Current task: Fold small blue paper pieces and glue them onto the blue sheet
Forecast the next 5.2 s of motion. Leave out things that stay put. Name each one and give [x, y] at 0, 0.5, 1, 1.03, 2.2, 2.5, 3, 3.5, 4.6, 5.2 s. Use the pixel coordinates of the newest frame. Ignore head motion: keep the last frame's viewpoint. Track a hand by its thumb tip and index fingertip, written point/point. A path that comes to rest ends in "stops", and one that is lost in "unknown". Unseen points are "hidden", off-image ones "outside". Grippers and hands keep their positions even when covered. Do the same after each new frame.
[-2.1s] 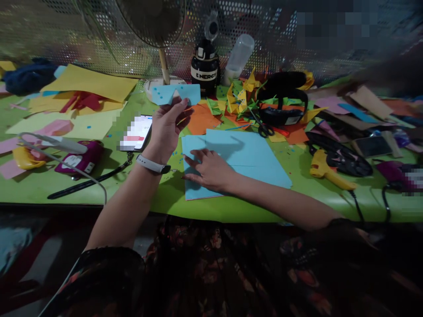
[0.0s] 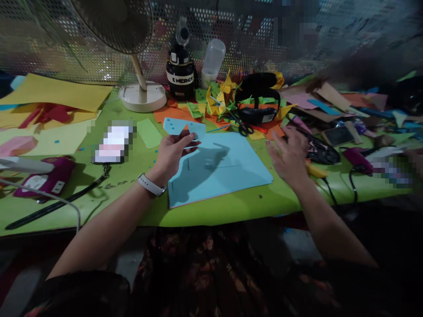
light blue paper cutout with dots: [185, 127] [186, 128] [186, 128] [186, 128] [188, 130] [190, 132] [197, 138] stops
left hand: [197, 134]/[194, 137] [198, 136]/[194, 137] [199, 135]/[194, 137] [199, 136]/[194, 137] [200, 138]/[196, 139] [201, 140]/[197, 141] [210, 146]/[205, 148] stops
right hand: [268, 143]/[269, 132] [284, 152]/[295, 139] [287, 150]/[294, 144] [287, 150]/[294, 143] [209, 183]/[208, 164] [226, 156]/[215, 145] [215, 149]/[207, 133] [210, 156]/[205, 134] [206, 161]/[204, 136] [216, 153]/[210, 139]

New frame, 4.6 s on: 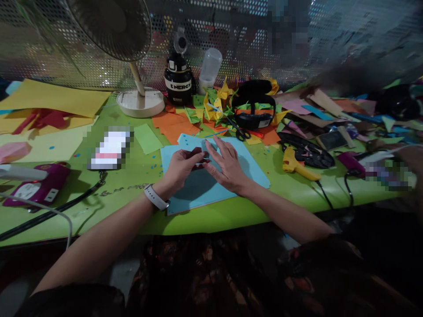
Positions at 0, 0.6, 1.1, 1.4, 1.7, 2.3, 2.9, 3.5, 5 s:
right hand: [205, 167]/[202, 142] [215, 159]/[208, 145] [213, 160]/[206, 148] [214, 161]/[206, 148] [215, 160]/[207, 148] [216, 158]/[208, 148] [218, 158]/[210, 148] [253, 142]/[250, 148] [219, 139]/[219, 127]

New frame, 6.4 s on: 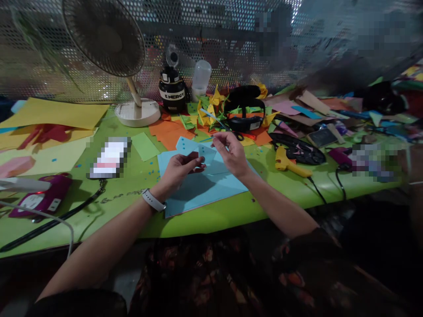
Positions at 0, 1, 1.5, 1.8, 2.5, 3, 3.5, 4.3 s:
light blue paper cutout with dots: [194, 148] [188, 142] [186, 142] stops
yellow hot glue gun: [287, 162] [286, 161] [284, 142] [230, 143] [218, 154] stops
left hand: [205, 159]/[200, 159] [196, 154]/[193, 150] stops
right hand: [214, 140]/[213, 138] [292, 171]/[296, 156] [272, 152]/[275, 147] [223, 157]/[221, 149] [214, 167]/[214, 160] [214, 168]/[216, 162] stops

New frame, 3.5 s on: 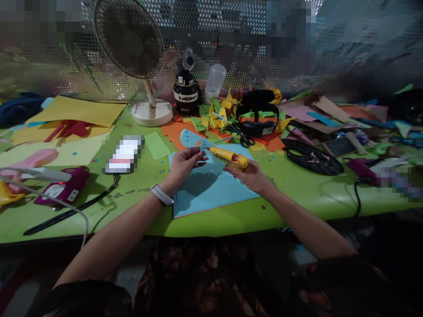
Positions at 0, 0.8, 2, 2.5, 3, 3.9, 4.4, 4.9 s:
light blue paper cutout with dots: [197, 141] [198, 141] [197, 140] [198, 140] [192, 134] [160, 115] [152, 112] [143, 109]
yellow hot glue gun: [231, 157] [231, 157] [231, 157] [234, 157] [305, 150] [303, 168] [299, 172] [299, 172]
left hand: [207, 153]/[203, 150] [207, 152]/[203, 151] [207, 153]/[203, 151] [208, 153]/[203, 151] [202, 147]/[197, 145] [171, 125]/[166, 124] [162, 122]/[158, 121] [153, 119]/[149, 117]
right hand: [225, 170]/[227, 164] [225, 169]/[228, 165] [224, 169]/[228, 165] [225, 169]/[226, 162] [288, 157]/[290, 156] [297, 171]/[306, 159] [296, 170]/[303, 162] unknown

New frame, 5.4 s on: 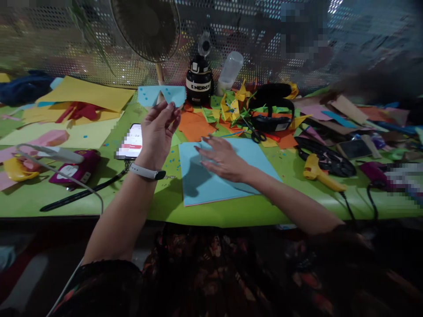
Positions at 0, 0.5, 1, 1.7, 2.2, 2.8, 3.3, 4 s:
light blue paper cutout with dots: [161, 95] [165, 96] [164, 97] [208, 126] [211, 130] [211, 130] [212, 130] [215, 132]
left hand: [172, 106]/[168, 103] [175, 108]/[171, 104] [177, 107]/[172, 105] [216, 138]/[212, 137] [220, 142]/[217, 140] [220, 142]/[217, 141] [220, 143]/[218, 141] [224, 145]/[219, 143]
right hand: [203, 164]/[196, 149] [174, 177]/[171, 161] [182, 163]/[178, 154] [247, 135]/[222, 127] unknown

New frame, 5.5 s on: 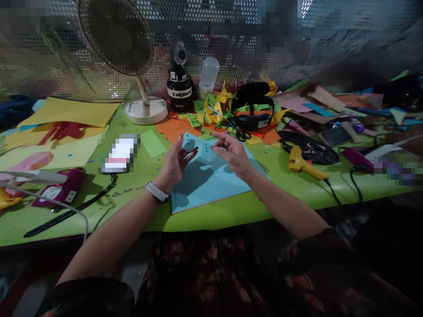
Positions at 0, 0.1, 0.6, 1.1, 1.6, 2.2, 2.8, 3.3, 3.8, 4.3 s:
light blue paper cutout with dots: [199, 145] [199, 146] [202, 147] [202, 148] [200, 151] [228, 70] [226, 89] stops
left hand: [184, 136]/[187, 141] [190, 140]/[189, 143] [197, 144]/[194, 148] [197, 144]/[192, 152] [187, 140]/[190, 145] [172, 136]/[183, 138] [160, 124]/[169, 142] [164, 122]/[172, 140] [174, 126]/[179, 141] [211, 175]/[210, 160]
right hand: [212, 148]/[212, 135] [212, 147]/[211, 137] [211, 145]/[214, 150] [221, 138]/[223, 143] [210, 144]/[212, 142] [234, 81]/[235, 77] [227, 122]/[232, 128] [224, 169]/[218, 160] [236, 153]/[225, 144] [226, 168]/[221, 167]

